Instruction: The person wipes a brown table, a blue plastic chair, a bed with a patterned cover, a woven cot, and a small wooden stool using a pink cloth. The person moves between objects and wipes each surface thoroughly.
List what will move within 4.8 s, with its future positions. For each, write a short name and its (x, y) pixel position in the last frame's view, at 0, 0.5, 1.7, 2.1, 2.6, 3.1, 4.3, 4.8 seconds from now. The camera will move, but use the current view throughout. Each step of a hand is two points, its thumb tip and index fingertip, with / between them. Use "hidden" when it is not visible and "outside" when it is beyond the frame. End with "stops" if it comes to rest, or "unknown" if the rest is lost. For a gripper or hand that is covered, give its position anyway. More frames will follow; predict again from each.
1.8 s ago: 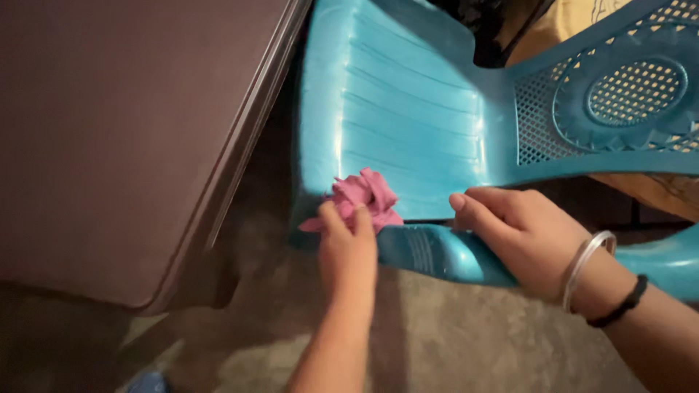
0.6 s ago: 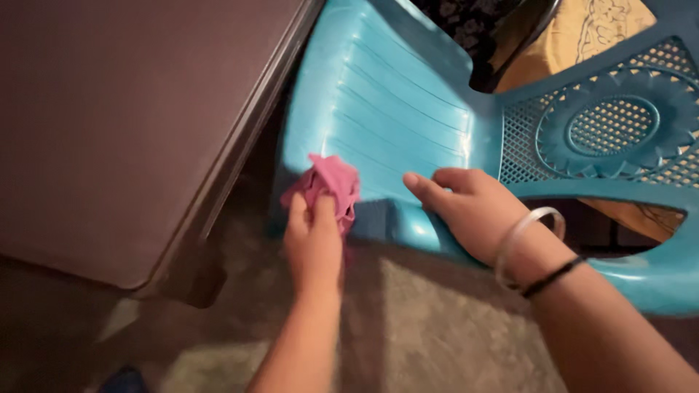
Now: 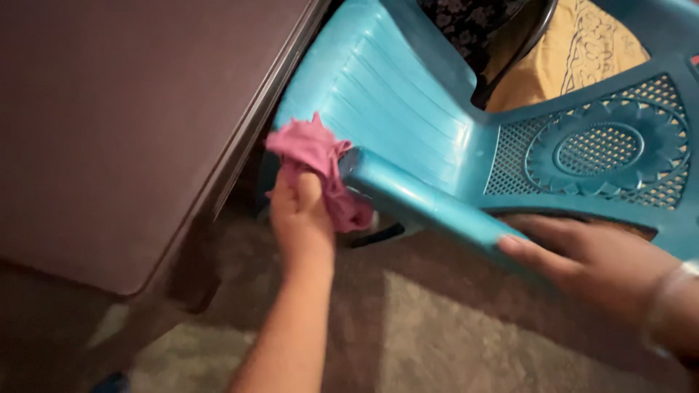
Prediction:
pink cloth: (317, 166) (287, 191) (326, 188) (312, 191) (445, 192) (486, 232) outside (688, 278)
left hand: (307, 163)/(316, 155) (288, 170)/(303, 181) (315, 184)/(319, 179) (316, 186)/(309, 204) (512, 234)/(474, 186) (462, 196)/(441, 168) (501, 215)/(455, 226) (469, 204)/(439, 219)
right hand: (504, 245)/(503, 227) (558, 246)/(560, 268) (547, 259)/(558, 264) (539, 272)/(553, 276) (538, 259)/(550, 274) (518, 234)/(530, 191) outside outside

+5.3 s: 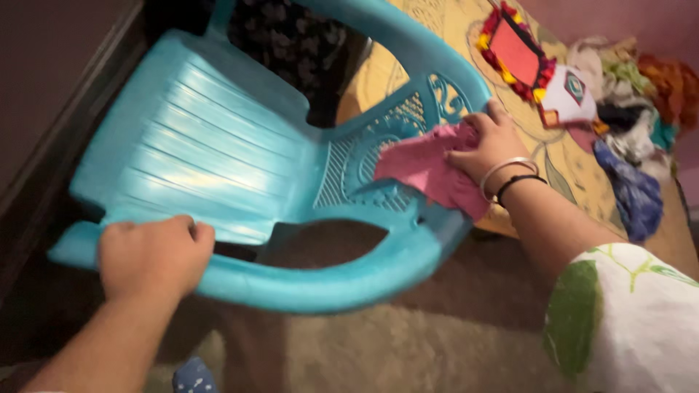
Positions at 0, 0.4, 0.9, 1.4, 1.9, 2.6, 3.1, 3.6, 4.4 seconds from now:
pink cloth: (437, 164) (426, 132) (408, 194) (351, 133) (313, 211) (436, 214) (468, 188) (329, 299) (161, 326)
left hand: (198, 225)/(185, 244) (191, 228)/(179, 254) (186, 232)/(177, 258) (169, 231)/(160, 255) (150, 235)/(145, 261) (166, 217)/(153, 223) (169, 205)/(160, 219) (164, 217)/(154, 228) (44, 249)/(53, 246)
right hand: (447, 162)/(464, 118) (435, 116)/(442, 71) (401, 218)/(386, 188) (343, 154)/(335, 118) (307, 229)/(298, 219) (422, 229)/(412, 215) (445, 203)/(459, 185) (272, 277)/(292, 271) (100, 310)/(152, 303)

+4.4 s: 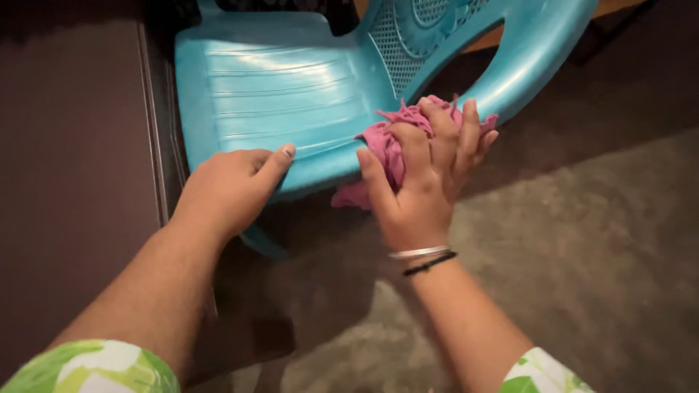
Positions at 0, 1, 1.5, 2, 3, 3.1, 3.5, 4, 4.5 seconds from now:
pink cloth: (410, 144) (275, 200) (238, 254) (236, 239) (260, 247) (297, 244) (366, 204) (255, 236) (399, 199)
left hand: (287, 160)/(276, 179) (253, 142)/(266, 160) (248, 145)/(273, 157) (247, 164)/(275, 178) (252, 167)/(276, 175) (252, 166)/(276, 176) (254, 170)/(277, 180) (249, 173)/(271, 183) (243, 174)/(265, 183)
right hand: (361, 159)/(391, 135) (268, 228)/(248, 191) (274, 251)/(273, 225) (248, 246)/(252, 229) (284, 232)/(277, 217) (342, 237)/(321, 218) (396, 194)/(381, 183) (251, 246)/(244, 241) (357, 172)/(370, 160)

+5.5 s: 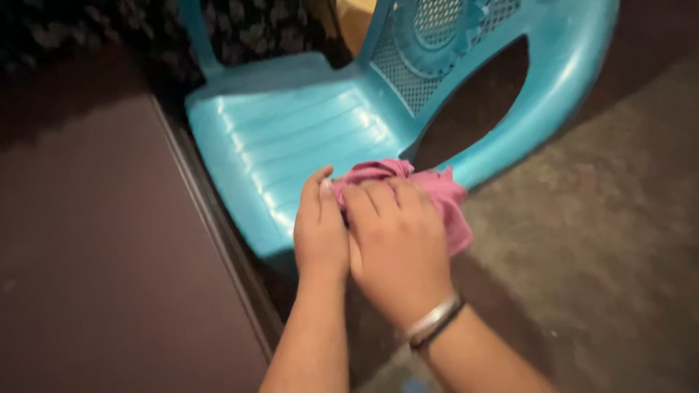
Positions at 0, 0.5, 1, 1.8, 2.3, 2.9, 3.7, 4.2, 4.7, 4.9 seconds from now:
pink cloth: (410, 196) (277, 237) (240, 166) (206, 120) (205, 109) (228, 188) (228, 187) (204, 97) (227, 154) (240, 175)
left hand: (326, 183)/(332, 168) (255, 225)/(224, 202) (172, 198)/(137, 178) (166, 196)/(134, 179) (152, 191)/(122, 176) (153, 195)/(123, 178) (148, 190)/(119, 175) (158, 192)/(128, 176) stops
right hand: (344, 219)/(346, 193) (259, 221)/(273, 223) (268, 208)/(233, 186) (233, 177)/(207, 145) (209, 125)/(186, 101) (264, 221)/(229, 219) (229, 211)/(214, 173) (216, 105)/(192, 71) (236, 188)/(201, 160) (263, 208)/(219, 209)

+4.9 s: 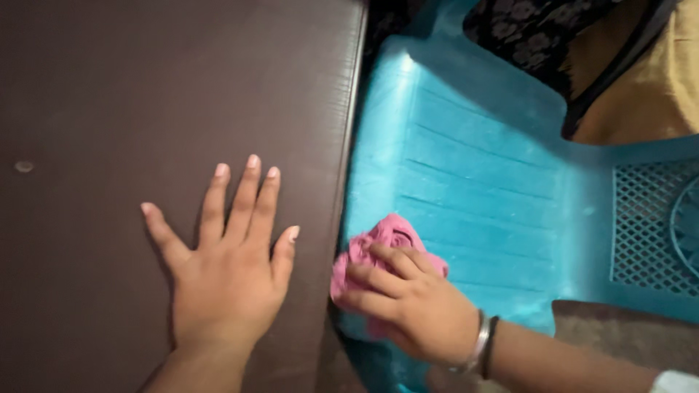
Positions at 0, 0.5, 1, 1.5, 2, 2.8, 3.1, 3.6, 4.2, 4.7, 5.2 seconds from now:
pink cloth: (382, 260) (284, 126) outside (105, 108) (340, 34) outside (137, 59) (380, 194) hidden outside outside
left hand: (289, 229)/(268, 173) (291, 242)/(271, 177) (306, 259)/(279, 214) (289, 287)/(267, 228) outside outside outside (119, 209)/(74, 176) unknown
right hand: (381, 325)/(336, 295) (275, 155)/(246, 102) outside (72, 139)/(38, 89) outside outside (82, 94)/(93, 1) (378, 136)/(369, 127) unknown

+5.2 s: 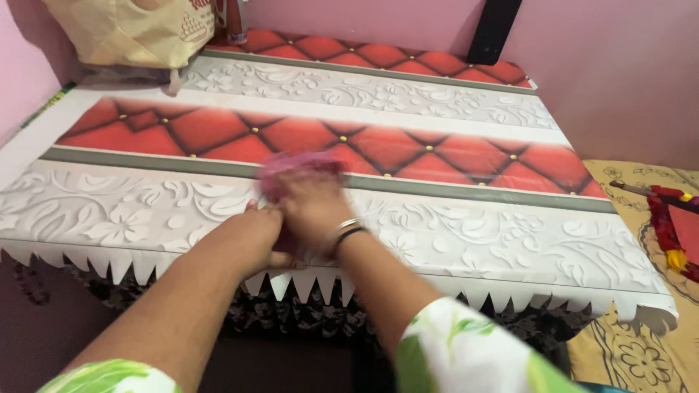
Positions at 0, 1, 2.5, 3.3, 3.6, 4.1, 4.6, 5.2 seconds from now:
pink cloth: (300, 191) (310, 147) (387, 128) (515, 231) (372, 207) (238, 188) (68, 163) (1, 233)
left hand: (291, 273)/(279, 207) (264, 300)/(263, 216) (265, 285)/(269, 209) (257, 273)/(257, 194) (270, 273)/(262, 198) (100, 300)/(109, 241) (103, 314)/(103, 235) outside
right hand: (291, 200)/(287, 177) (281, 154)/(300, 130) (368, 126)/(392, 110) (505, 235)/(515, 208) (345, 217)/(364, 183) (199, 205)/(223, 169) (11, 183)/(47, 141) (25, 285)/outside

